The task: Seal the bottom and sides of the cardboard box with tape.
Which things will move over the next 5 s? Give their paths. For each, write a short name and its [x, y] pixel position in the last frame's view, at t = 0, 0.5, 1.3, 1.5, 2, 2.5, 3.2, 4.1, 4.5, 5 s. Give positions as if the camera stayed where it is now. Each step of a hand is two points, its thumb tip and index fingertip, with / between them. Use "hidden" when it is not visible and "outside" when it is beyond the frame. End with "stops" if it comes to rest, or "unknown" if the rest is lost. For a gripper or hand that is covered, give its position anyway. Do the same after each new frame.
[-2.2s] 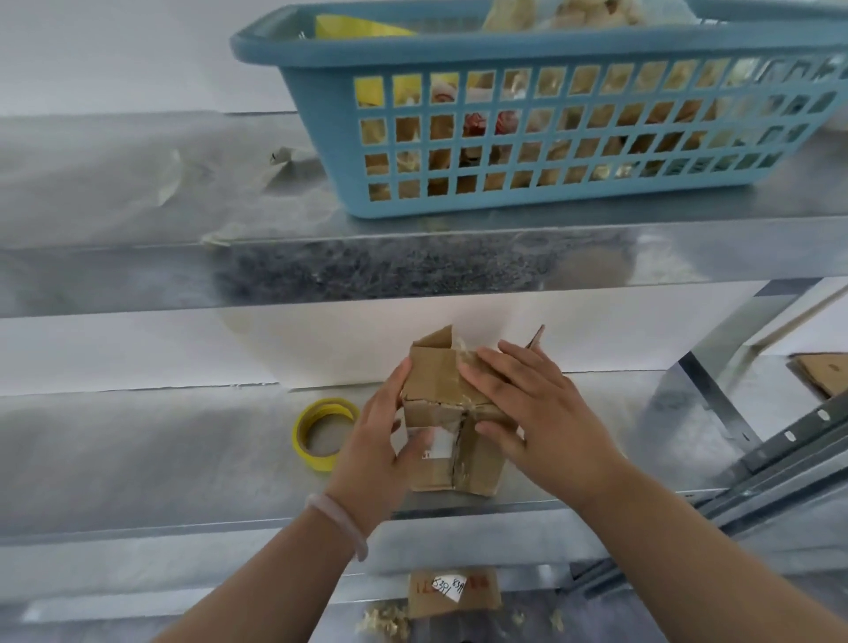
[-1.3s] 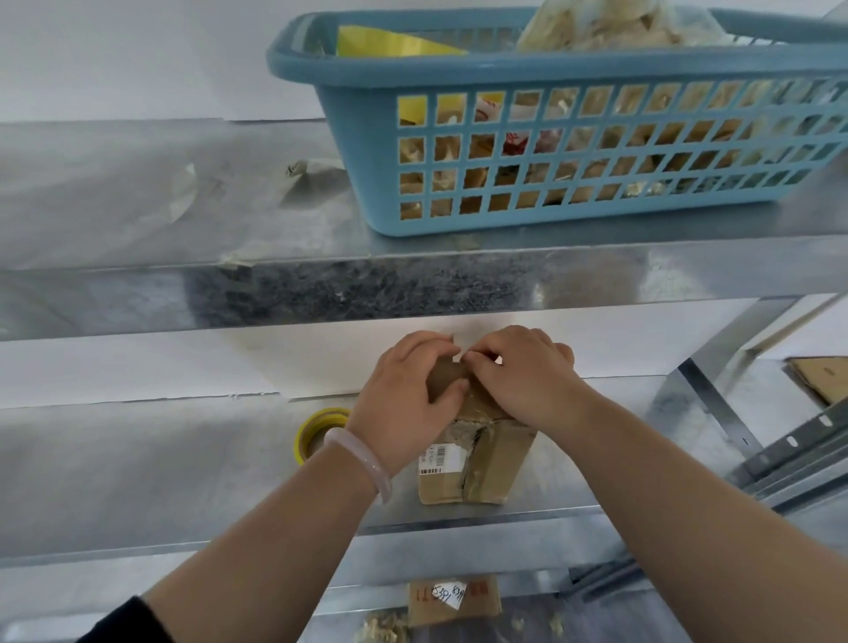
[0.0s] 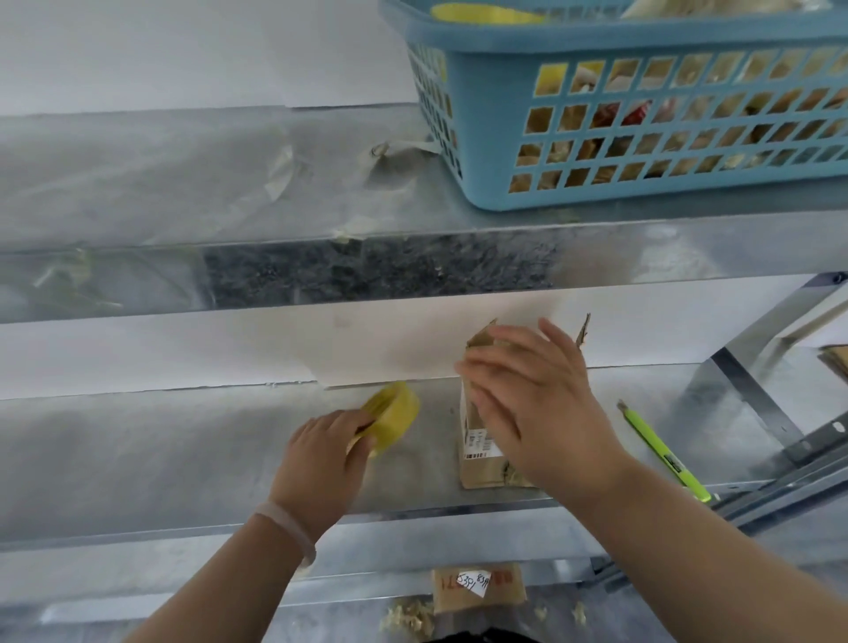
open cardboard box: [493, 422] [493, 422] [493, 422] [493, 422] [493, 422] [493, 422] [493, 422] [513, 406] [509, 407] [522, 403]
yellow tape roll: [386, 418] [398, 391] [459, 394] [455, 389] [470, 403] [480, 402] [490, 400] [473, 398] [472, 396] [481, 400]
left hand: [368, 440]/[372, 430] [396, 405]/[400, 390] [416, 379]/[409, 386] [448, 390]/[401, 393] [450, 411]/[414, 400] [459, 403]/[433, 394] [468, 408]/[438, 409] [466, 403]/[437, 407] [470, 406]/[440, 411] [475, 402]/[442, 411]
right hand: [474, 383]/[462, 363] [438, 376]/[440, 375] [552, 328]/[548, 338] [592, 334]/[592, 344] [654, 369]/[657, 362] [635, 384]/[637, 376] [579, 409]/[582, 411] [546, 406]/[533, 360] [503, 395]/[496, 373] [581, 416]/[583, 377]

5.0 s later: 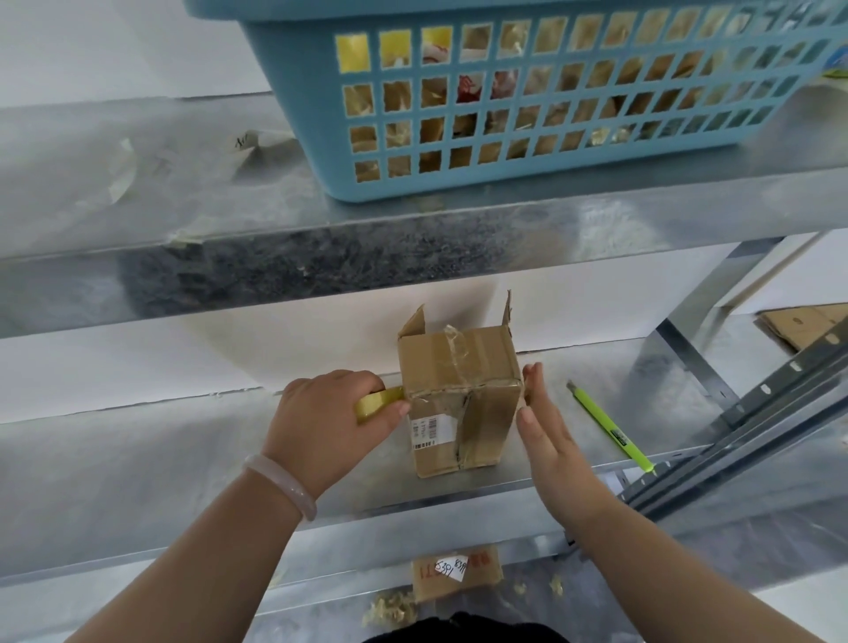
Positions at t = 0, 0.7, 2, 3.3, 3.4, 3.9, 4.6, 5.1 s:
yellow tape roll: [378, 402] [375, 404] [351, 412] [372, 419] [369, 417] [369, 421] [376, 422] [368, 416]
green utility knife: [611, 427] [611, 427] [611, 427] [593, 395] [571, 398] [402, 402] stops
left hand: [406, 398]/[378, 410] [405, 394]/[376, 410] [386, 420]/[378, 390] [391, 401]/[398, 394] [389, 399]/[394, 391] [390, 400]/[391, 405] [393, 403]/[393, 405] [383, 392]/[384, 401]
right hand: [513, 403]/[521, 363] [497, 395]/[526, 342] [423, 388]/[410, 359] [600, 424]/[593, 423] [562, 436]/[562, 410] [423, 462]/[402, 383] [425, 456]/[407, 380] [428, 452]/[408, 378]

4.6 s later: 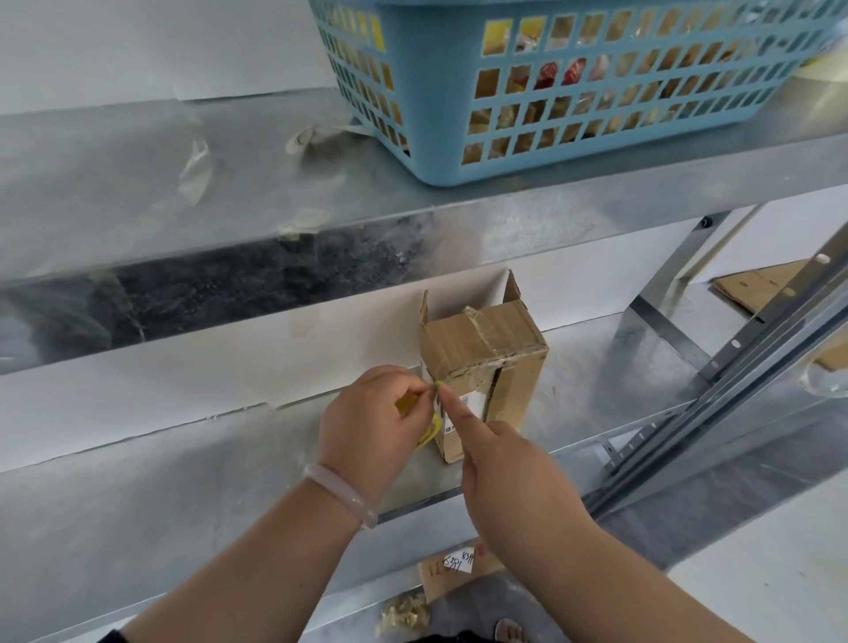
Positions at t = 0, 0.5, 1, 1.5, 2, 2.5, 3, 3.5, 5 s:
yellow tape roll: [417, 414] [410, 408] [360, 433] [322, 452] stops
green utility knife: [440, 390] [447, 382] [579, 349] [594, 388] stops
left hand: [426, 395]/[427, 396] [418, 384]/[418, 393] [356, 415]/[354, 423] [388, 392]/[367, 358] [455, 342]/[422, 322] [432, 351]/[414, 335] [451, 347]/[425, 328] [469, 346]/[465, 317] [455, 352]/[414, 312]
right hand: [467, 440]/[443, 369] [468, 436]/[443, 367] [593, 406]/[575, 349] [571, 348]/[569, 312] [501, 334]/[489, 334] [506, 327]/[487, 337] [528, 335]/[501, 344] [527, 338]/[504, 343] [514, 347]/[511, 307]

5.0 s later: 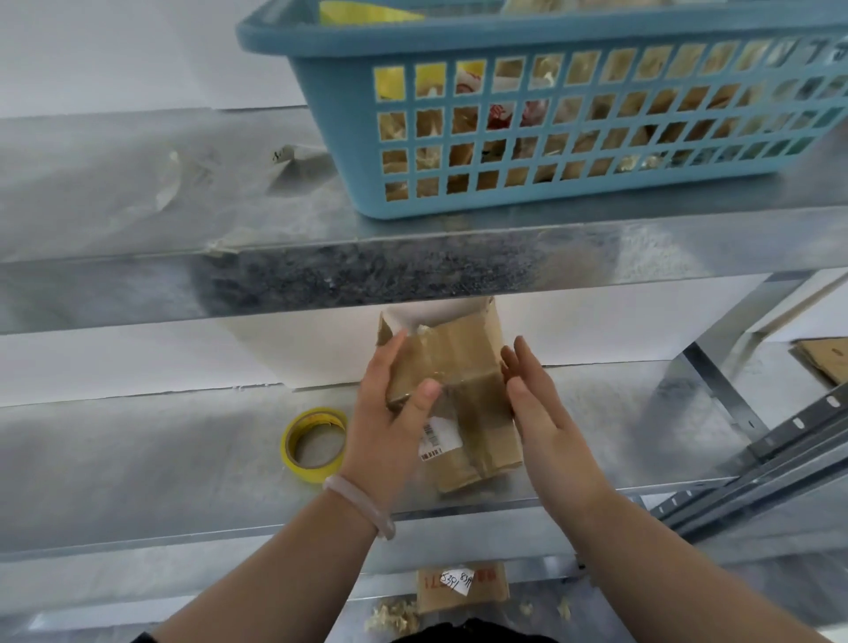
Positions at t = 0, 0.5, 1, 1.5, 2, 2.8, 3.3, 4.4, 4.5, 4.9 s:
open cardboard box: [453, 395] [484, 412] [463, 409] [432, 420] stops
yellow tape roll: [317, 444] [317, 444] [317, 444] [319, 446] [283, 410] [274, 464] [322, 503] [334, 452] [344, 438] [349, 432]
left hand: [437, 375]/[404, 328] [368, 423]/[393, 405] [442, 454]/[425, 385] [303, 525]/[316, 487] [269, 459]/[277, 426] [313, 466]/[300, 439] [358, 524]/[336, 494] [361, 454]/[338, 435] [365, 442]/[343, 420] [369, 430]/[348, 420]
right hand: [501, 382]/[512, 338] [522, 437]/[610, 379] [451, 444]/[441, 378] [439, 462]/[413, 400] [343, 426]/[329, 351] [402, 420]/[399, 436] [417, 471]/[439, 447] [534, 415]/[542, 421] [540, 406]/[548, 413] [525, 402]/[531, 407]

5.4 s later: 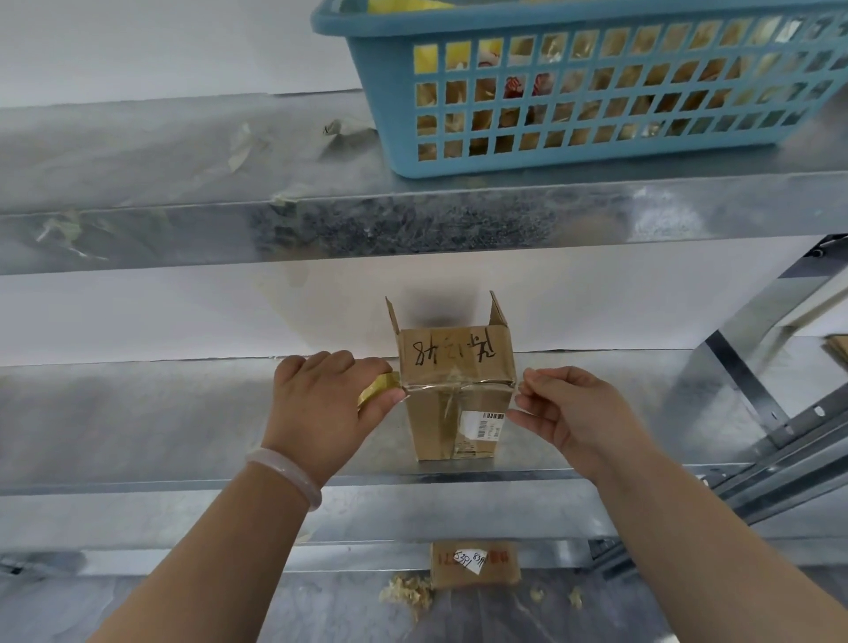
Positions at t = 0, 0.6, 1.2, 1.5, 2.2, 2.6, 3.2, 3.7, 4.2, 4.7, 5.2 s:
yellow tape roll: [378, 388] [379, 390] [382, 386] [382, 389] [380, 390] [380, 385] [360, 398] [361, 398] [378, 406] [370, 417] [367, 422]
green utility knife: [546, 397] [546, 397] [546, 397] [546, 397] [546, 397] [546, 397] hidden hidden hidden [560, 414] [415, 429]
left hand: [400, 383]/[382, 377] [401, 387]/[384, 382] [403, 381]/[386, 379] [403, 384]/[387, 383] [403, 384]/[387, 382] [406, 383]/[387, 361] [385, 392]/[383, 364] [387, 400]/[380, 380] [396, 384]/[399, 394] [387, 389]/[393, 393] [385, 394]/[388, 397]
right hand: [522, 376]/[524, 378] [508, 377]/[507, 380] [555, 373]/[552, 352] [490, 377]/[480, 357] [464, 379]/[449, 360] [426, 379]/[410, 356] [425, 382]/[412, 358] [426, 379]/[413, 357] [487, 358]/[475, 319] [582, 430]/[583, 430] [446, 466]/[416, 432]

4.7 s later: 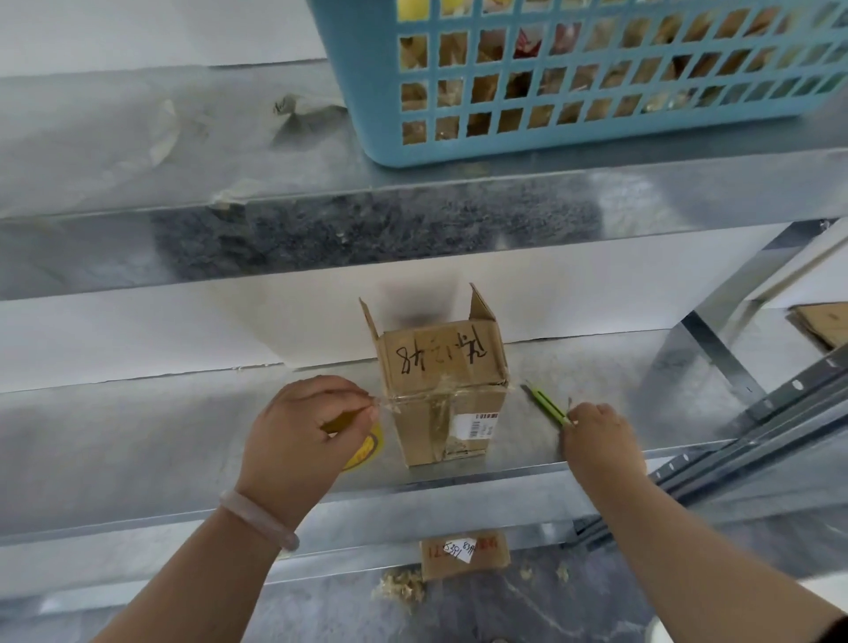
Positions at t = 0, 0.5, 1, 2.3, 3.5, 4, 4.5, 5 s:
open cardboard box: [444, 388] [444, 388] [444, 388] [444, 388] [430, 376] stops
yellow tape roll: [354, 437] [343, 451] [338, 454] hidden [270, 440] stops
green utility knife: [549, 407] [409, 461] [364, 444] [560, 410] [547, 445] hidden hidden hidden
left hand: [371, 405]/[377, 406] [369, 411]/[372, 412] [366, 414]/[373, 414] [302, 419]/[303, 425] [394, 361]/[397, 326] [407, 372]/[387, 316] [391, 365]/[381, 322] [402, 377]/[413, 342]
right hand: [571, 421]/[572, 420] [445, 490]/[410, 457] [418, 493]/[398, 428] [577, 449]/[562, 392] [479, 358]/[465, 343] [468, 374]/[474, 331] [486, 362]/[471, 330] [466, 359]/[468, 328]

